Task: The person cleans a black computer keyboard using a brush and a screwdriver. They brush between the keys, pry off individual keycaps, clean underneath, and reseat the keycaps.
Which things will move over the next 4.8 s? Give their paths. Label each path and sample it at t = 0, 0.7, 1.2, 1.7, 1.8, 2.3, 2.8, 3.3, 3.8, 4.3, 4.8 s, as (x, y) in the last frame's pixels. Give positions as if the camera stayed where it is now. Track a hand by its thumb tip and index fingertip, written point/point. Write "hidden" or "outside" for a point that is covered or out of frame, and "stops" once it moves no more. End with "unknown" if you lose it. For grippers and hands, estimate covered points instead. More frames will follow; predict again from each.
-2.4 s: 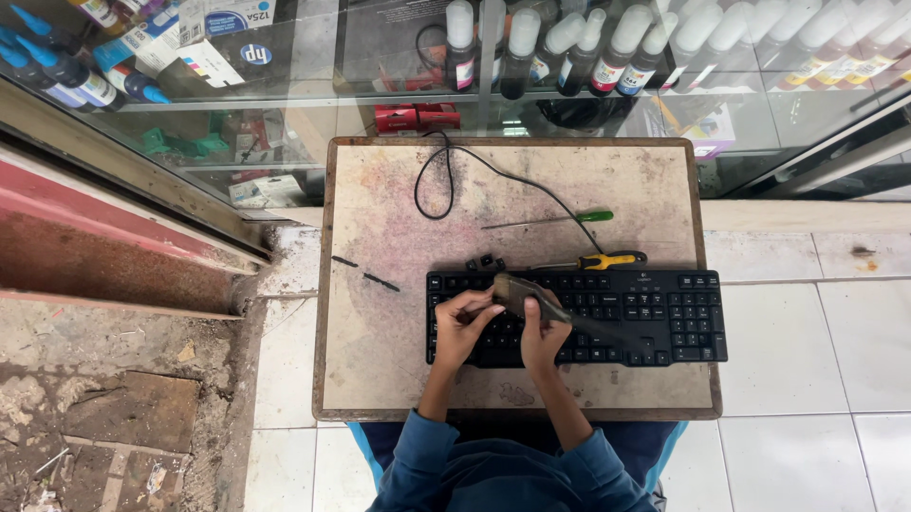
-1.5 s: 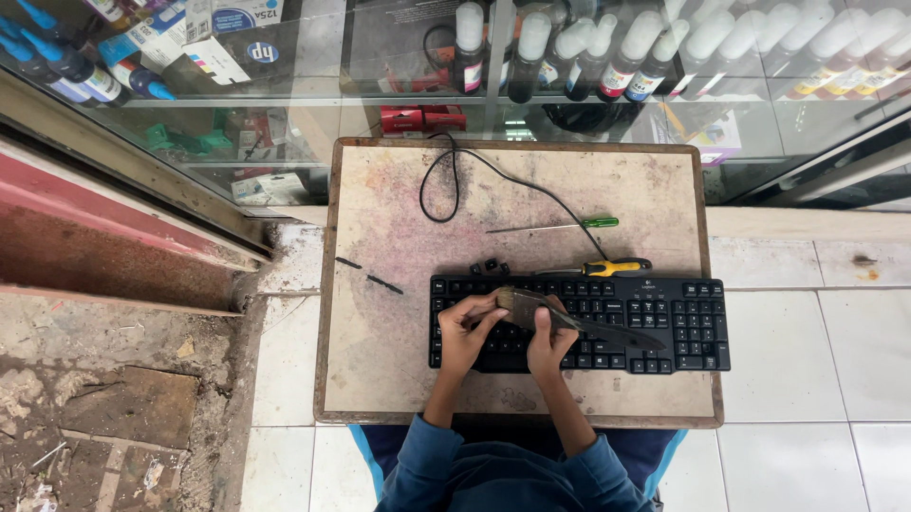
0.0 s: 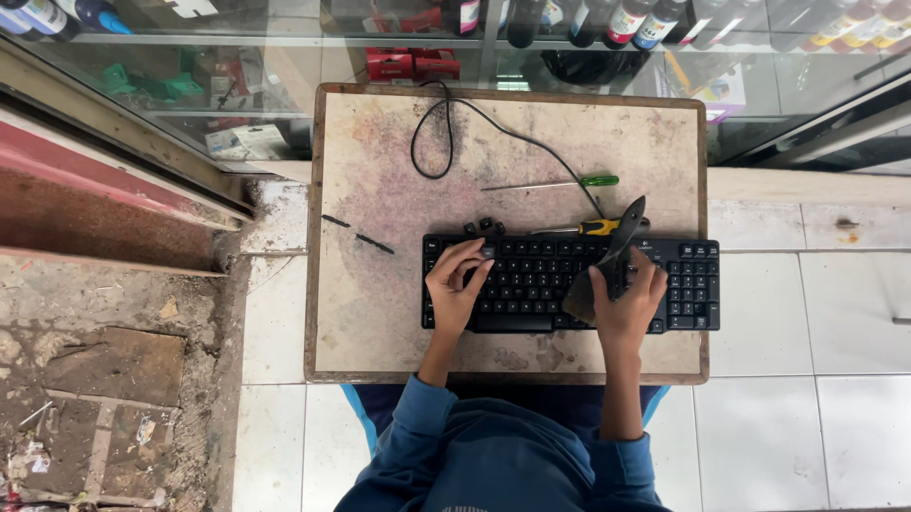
black keycap: (488, 252) (463, 255) (488, 247) (489, 254) (486, 257) (481, 259) (448, 247) (444, 245) (452, 245) (454, 238) (458, 245)
left hand: (490, 260)/(482, 238) (449, 254)/(454, 249) (475, 253)/(482, 237) (480, 254)/(488, 242) (478, 253)/(487, 241) (479, 259)/(479, 236) (423, 256)/(411, 244) (430, 252)/(419, 246) (446, 246)/(420, 242) (445, 245)/(419, 242) (437, 239)/(421, 242)
right hand: (596, 268)/(635, 250) (473, 258)/(487, 242) (495, 248)/(492, 237) (492, 263)/(495, 258) (486, 265)/(491, 262) (484, 269)/(480, 254) (452, 254)/(449, 242) (449, 251)/(448, 240) (450, 254)/(455, 239) (446, 257)/(452, 234) (453, 249)/(460, 232)

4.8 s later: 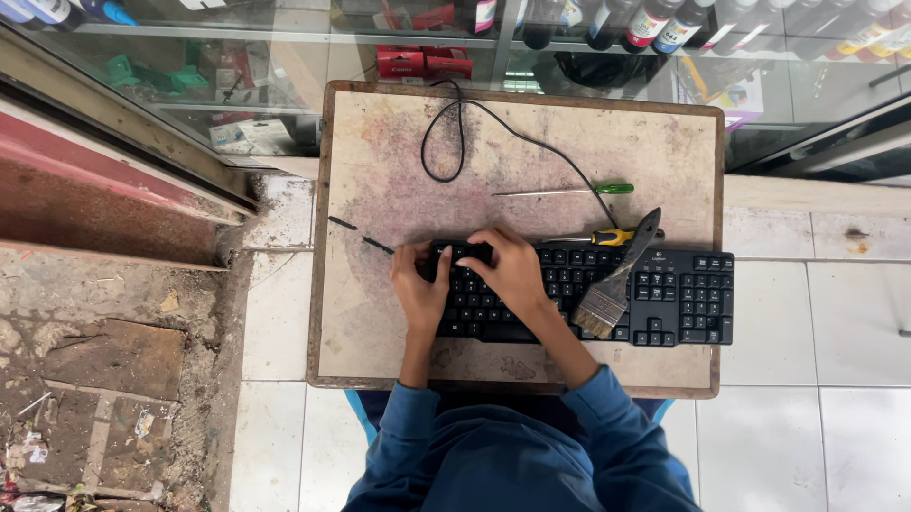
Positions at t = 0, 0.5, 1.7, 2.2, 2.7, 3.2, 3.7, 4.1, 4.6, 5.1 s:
flat paintbrush with dark handle: (618, 277) (618, 277) (628, 273) (608, 322) (592, 328) (562, 368) (590, 317) (557, 348) (587, 336) (631, 278)
black keycap: hidden hidden (527, 299) (526, 319) (511, 325) (528, 317) (515, 315) (524, 313) (513, 310) (506, 310)
left hand: (448, 247)/(431, 250) (438, 242)/(433, 246) (529, 306)/(534, 284) (536, 327)/(537, 306) (518, 326)/(520, 329) (529, 325)/(535, 315) (520, 320)/(527, 308) (527, 318)/(531, 309) (520, 315)/(522, 299) (512, 316)/(505, 310)
right hand: (465, 258)/(472, 241) (482, 233)/(492, 229) (585, 299)/(637, 265) (604, 310)/(629, 304) (567, 327)/(588, 318) (549, 340)/(555, 340) (584, 315)/(582, 308) (535, 333)/(536, 341) (557, 319)/(567, 319) (603, 280)/(634, 268)

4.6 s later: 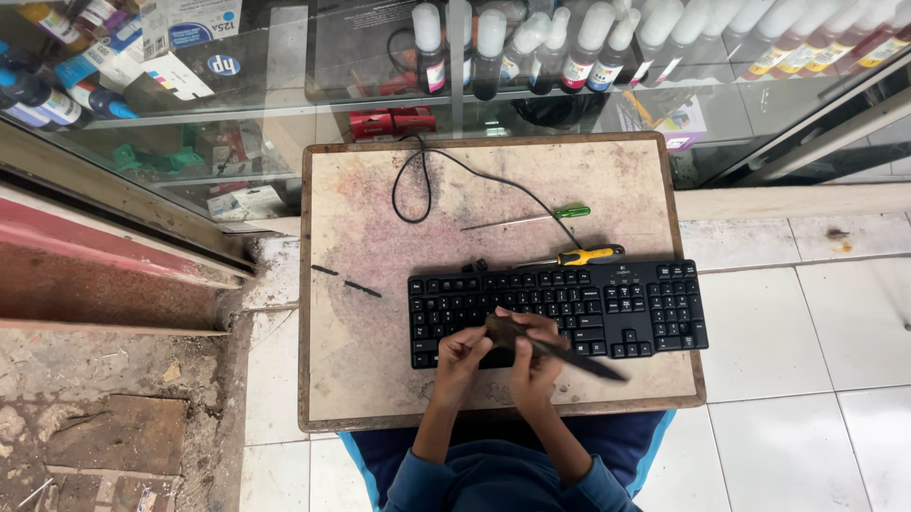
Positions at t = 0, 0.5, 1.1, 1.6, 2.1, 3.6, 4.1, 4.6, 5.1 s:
flat paintbrush with dark handle: (548, 347) (590, 292) (582, 300) (582, 300) (582, 300) (582, 300) (582, 300) (582, 300) (585, 291)
black keycap: (487, 334) (481, 335) (470, 316) (462, 326) (448, 283) (434, 289) stops
black keycap: (467, 269) (467, 269) (467, 269) (467, 269) hidden (466, 269) (471, 267) (475, 333) (482, 329)
left hand: (494, 339)/(495, 324) (488, 341)/(481, 336) (463, 317)/(471, 312) (458, 321)/(466, 319) (443, 329)/(450, 326) (450, 331)/(456, 328) (451, 330)/(459, 328) (471, 330)/(484, 325) (482, 337)/(487, 314)
right hand: (520, 334)/(529, 333) (566, 297)/(593, 283) (478, 332)/(475, 311) (466, 325)/(459, 315) (449, 294)/(441, 274) (464, 260)/(460, 260) (472, 271)/(471, 268) (480, 339)/(478, 339) (562, 342)/(581, 303)

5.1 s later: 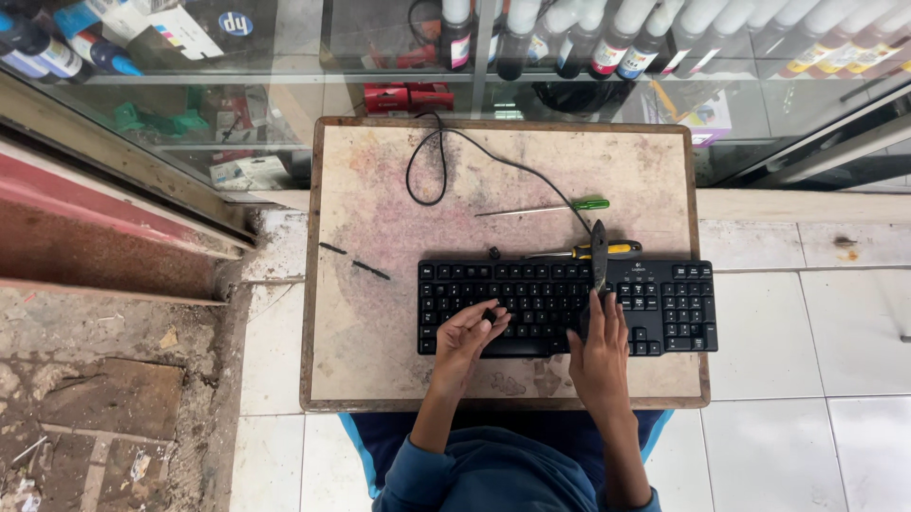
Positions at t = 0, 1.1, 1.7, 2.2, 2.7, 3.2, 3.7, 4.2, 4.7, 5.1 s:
flat paintbrush with dark handle: (599, 282) (559, 353) (573, 327) (542, 376) (576, 333) (569, 334) (580, 281) (570, 279) stops
black keycap: (491, 314) (513, 326) (506, 327) (513, 329) (507, 329) (504, 332) (503, 334) (475, 305) (475, 275) (470, 271)
left hand: (490, 322)/(496, 300) (516, 337)/(513, 318) (505, 335)/(509, 325) (514, 341)/(514, 325) (508, 335)/(511, 322) (509, 342)/(511, 326) (504, 334)/(503, 327) (468, 304)/(475, 304) (445, 296)/(457, 299) (447, 300)/(461, 304)
right hand: (571, 332)/(593, 294) (538, 335)/(556, 332) (560, 331)/(563, 317) (531, 351)/(530, 348) (556, 337)/(563, 322) (548, 337)/(558, 321) (565, 295)/(594, 266) (480, 320)/(480, 304) (479, 282)/(474, 263) (473, 276)/(468, 263)

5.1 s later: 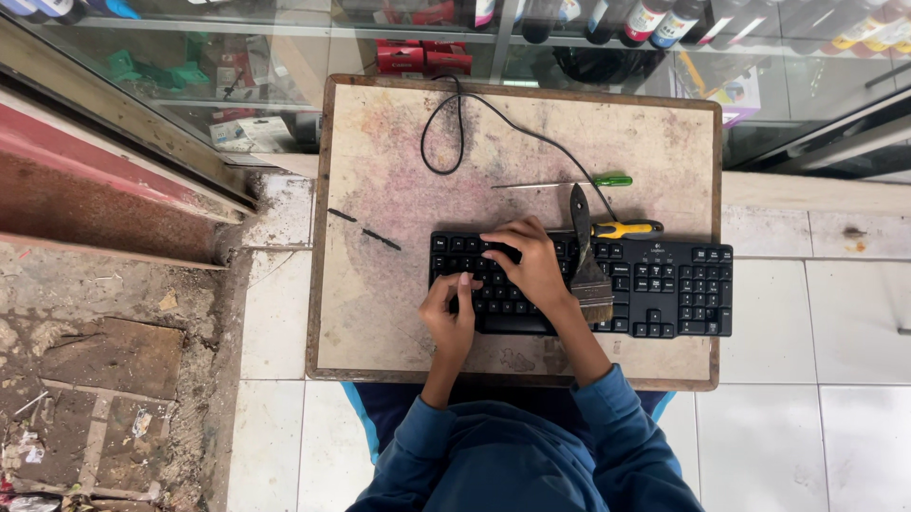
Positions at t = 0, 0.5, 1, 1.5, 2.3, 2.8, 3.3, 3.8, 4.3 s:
flat paintbrush with dark handle: (587, 257) (587, 257) (587, 257) (587, 257) (587, 257) (587, 257) (587, 257) (589, 256) (610, 277)
black keycap: hidden hidden hidden (511, 225) (491, 270) (497, 279) (494, 280) (482, 293) (485, 297)
left hand: (460, 274)/(474, 279) (463, 273)/(475, 282) (468, 274)/(478, 284) (471, 275)/(481, 285) (495, 283)/(478, 261) (499, 291)/(499, 274) (498, 295)/(493, 274) (489, 301)/(485, 280) (494, 307)/(489, 288)
right hand: (486, 250)/(482, 237) (484, 244)/(484, 235) (485, 251)/(490, 234) (501, 228)/(514, 214) (487, 276)/(489, 260) (499, 281)/(496, 275) (513, 297)/(505, 269) (578, 282)/(607, 256) (601, 273)/(608, 271)

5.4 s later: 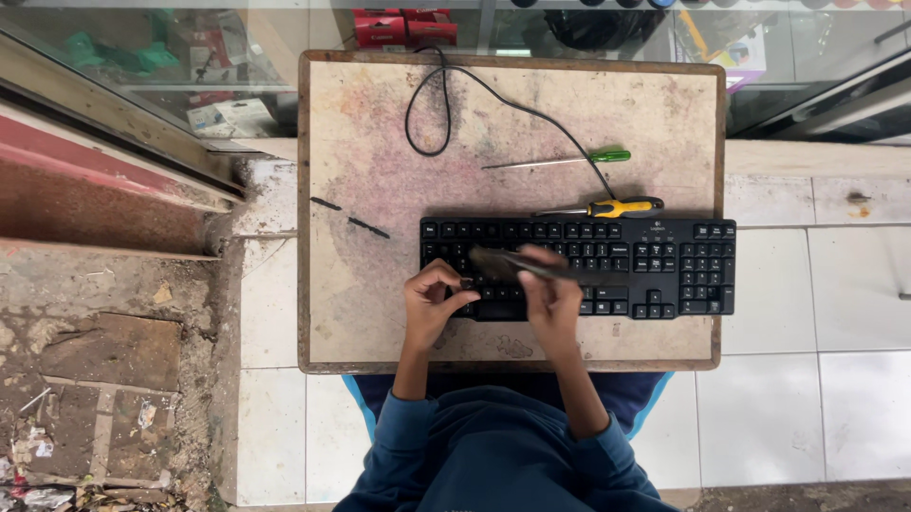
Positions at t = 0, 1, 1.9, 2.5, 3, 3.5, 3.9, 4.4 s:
flat paintbrush with dark handle: (538, 269) (586, 247) stops
black keycap: (467, 284) (495, 274) (494, 232) (493, 228) stops
left hand: (477, 291)/(463, 287) (491, 284)/(487, 272) (477, 271)/(483, 270) stops
right hand: (523, 272)/(523, 255) (502, 270)/(497, 262) (498, 236)/(504, 225) (492, 233)/(499, 229) (488, 238)/(491, 217) (486, 221)/(478, 215) (486, 218)/(479, 217) (484, 235)/(481, 221)

